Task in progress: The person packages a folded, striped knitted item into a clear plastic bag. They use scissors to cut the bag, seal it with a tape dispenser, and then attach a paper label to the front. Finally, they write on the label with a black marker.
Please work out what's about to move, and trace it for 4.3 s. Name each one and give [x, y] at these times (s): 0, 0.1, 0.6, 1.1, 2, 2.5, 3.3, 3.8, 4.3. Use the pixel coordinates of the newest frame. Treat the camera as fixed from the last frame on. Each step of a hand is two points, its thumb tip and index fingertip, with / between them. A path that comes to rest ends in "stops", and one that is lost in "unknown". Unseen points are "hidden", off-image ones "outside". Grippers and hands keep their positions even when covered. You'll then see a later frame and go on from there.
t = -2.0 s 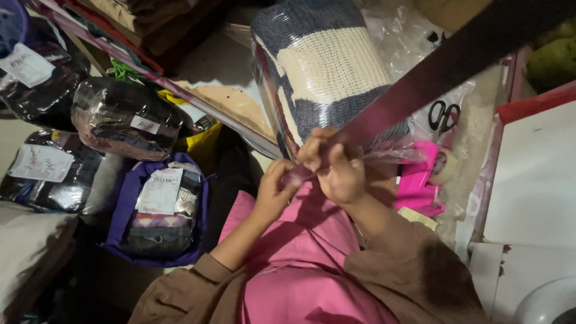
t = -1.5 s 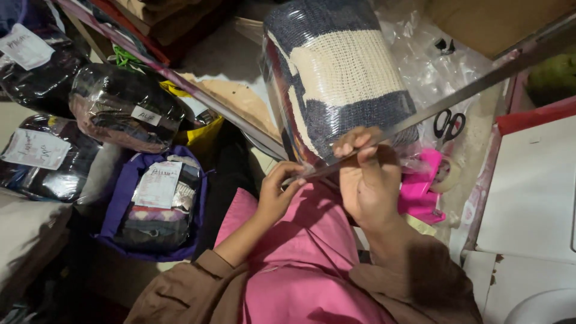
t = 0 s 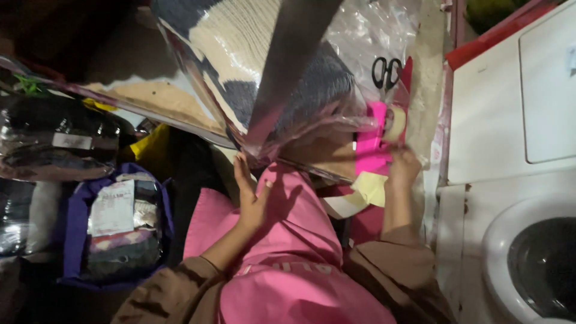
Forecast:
striped knitted item in clear plastic bag: [256, 59] [248, 61] [254, 55] [223, 68] [219, 47] [224, 51] [244, 51] [252, 44] [240, 48]
long metal ruler: [288, 59] [281, 60] [312, 55] [315, 43] [327, 44] [331, 32] [344, 32] [347, 32] [342, 23]
left hand: [270, 181]/[236, 156] [268, 182]/[235, 155] [271, 175]/[238, 150] [268, 168]/[231, 143] [272, 167]/[238, 141] [267, 169]/[233, 139] [277, 181]/[242, 153] [274, 183]/[247, 149] [271, 178]/[239, 150]
right hand: [392, 148]/[392, 147] [396, 154]/[396, 151] [384, 168]/[383, 164] [243, 158]/[232, 152] [281, 124]/[274, 88] [410, 147]/[417, 139] [399, 163]/[395, 163] [325, 188]/[313, 183] [240, 151]/[213, 130]

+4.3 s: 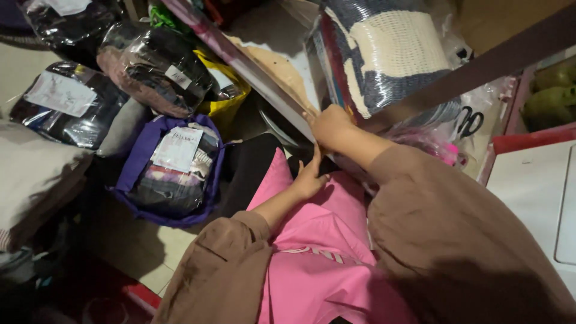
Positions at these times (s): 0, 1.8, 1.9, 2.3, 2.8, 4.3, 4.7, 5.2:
striped knitted item in clear plastic bag: [387, 59] [378, 59] [373, 56] [474, 78] [474, 78] [425, 61] [410, 54] [419, 72]
long metal ruler: [468, 76] hidden [574, 183] outside [513, 77] [467, 73] [435, 40] [387, 46]
left hand: [330, 178]/[314, 140] [303, 149]/[328, 149] [293, 150]/[315, 148] [449, 159]/[465, 130] [444, 138]/[468, 116] [414, 152]/[436, 119] [404, 143]/[391, 119] [379, 156]/[393, 140]

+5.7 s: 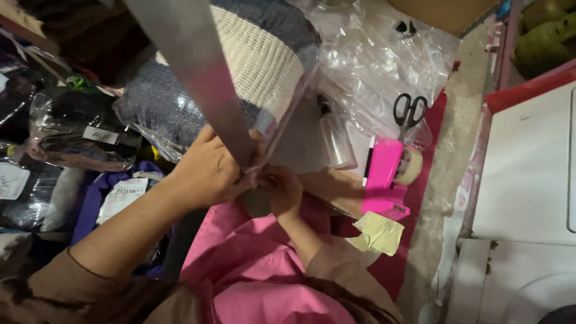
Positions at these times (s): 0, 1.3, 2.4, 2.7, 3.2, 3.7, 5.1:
striped knitted item in clear plastic bag: [229, 79] [240, 75] [239, 74] [236, 74] [237, 68] [244, 79] [234, 77]
long metal ruler: [196, 63] [183, 120] [158, 69] [155, 68] [152, 75] [186, 69] [143, 123]
left hand: [251, 180]/[258, 156] [251, 174]/[255, 164] [259, 176]/[259, 166] [262, 180]/[258, 169] [252, 181]/[259, 169] [249, 176]/[257, 151] [242, 163]/[261, 149]
right hand: [273, 179]/[271, 171] [394, 214]/[385, 218] [260, 172]/[265, 169] [278, 164]/[273, 172] [408, 211]/[411, 209] [412, 188]/[402, 188] [260, 184]/[266, 177]

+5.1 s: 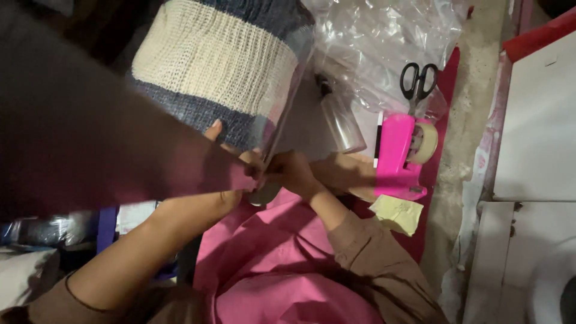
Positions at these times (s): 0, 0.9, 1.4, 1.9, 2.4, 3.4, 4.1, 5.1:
striped knitted item in clear plastic bag: [216, 72] [205, 70] [239, 90] [228, 67] [247, 81] [217, 84] [211, 88] [211, 88]
long metal ruler: [108, 148] [144, 44] [257, 42] [332, 29] outside stops
left hand: [234, 167]/[252, 150] [230, 138]/[235, 123] outside [114, 84]/[160, 85] [157, 107]/[179, 89] [243, 191]/[246, 183] [275, 205]/[278, 201] [253, 193]/[257, 187]
right hand: [264, 179]/[269, 170] [287, 150]/[290, 136] [287, 139]/[289, 119] [338, 132]/[334, 141] [337, 119]/[332, 106] [414, 205]/[429, 197] [411, 220]/[411, 216] [429, 217]/[419, 209]

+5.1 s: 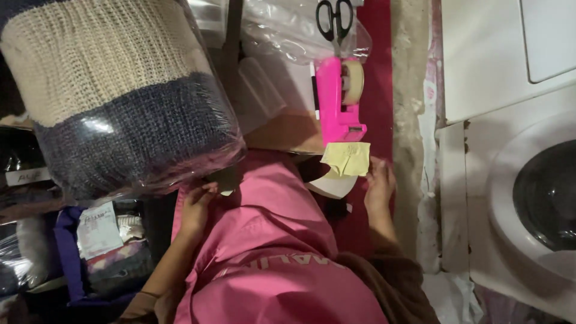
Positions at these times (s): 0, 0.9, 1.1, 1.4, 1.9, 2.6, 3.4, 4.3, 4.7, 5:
striped knitted item in clear plastic bag: [121, 95] [162, 77] [171, 84] [171, 87] [127, 127] [90, 89] [176, 75] [180, 59] [196, 61] [192, 62]
left hand: [211, 190]/[213, 183] [191, 194]/[158, 173] [174, 195]/[158, 174] [36, 93]/[63, 79] [39, 112]/[44, 97] outside [35, 114]/[48, 91] outside/[2, 89] outside outside
right hand: [383, 163]/[374, 158] [307, 149]/[311, 144] [295, 149]/[301, 129] [236, 190]/[269, 135] [197, 205]/[218, 148] [219, 128]/[234, 72] [238, 164]/[257, 126] [257, 125]/[262, 107] [264, 125]/[275, 103] [263, 124]/[273, 103]

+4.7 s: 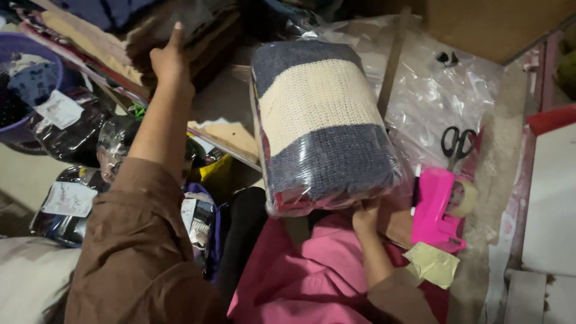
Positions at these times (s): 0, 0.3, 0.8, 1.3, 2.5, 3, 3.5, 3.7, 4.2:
white paper label: [187, 20] [192, 23] [184, 34] [183, 38] [156, 44] [185, 30] [196, 47] [186, 32] outside
left hand: [180, 25]/[180, 43] [181, 26]/[178, 37] [166, 32]/[159, 29] [174, 55]/[119, 30] [136, 20]/[150, 25] [138, 25]/[133, 17] [167, 42]/[166, 32] [176, 39]/[166, 18] outside

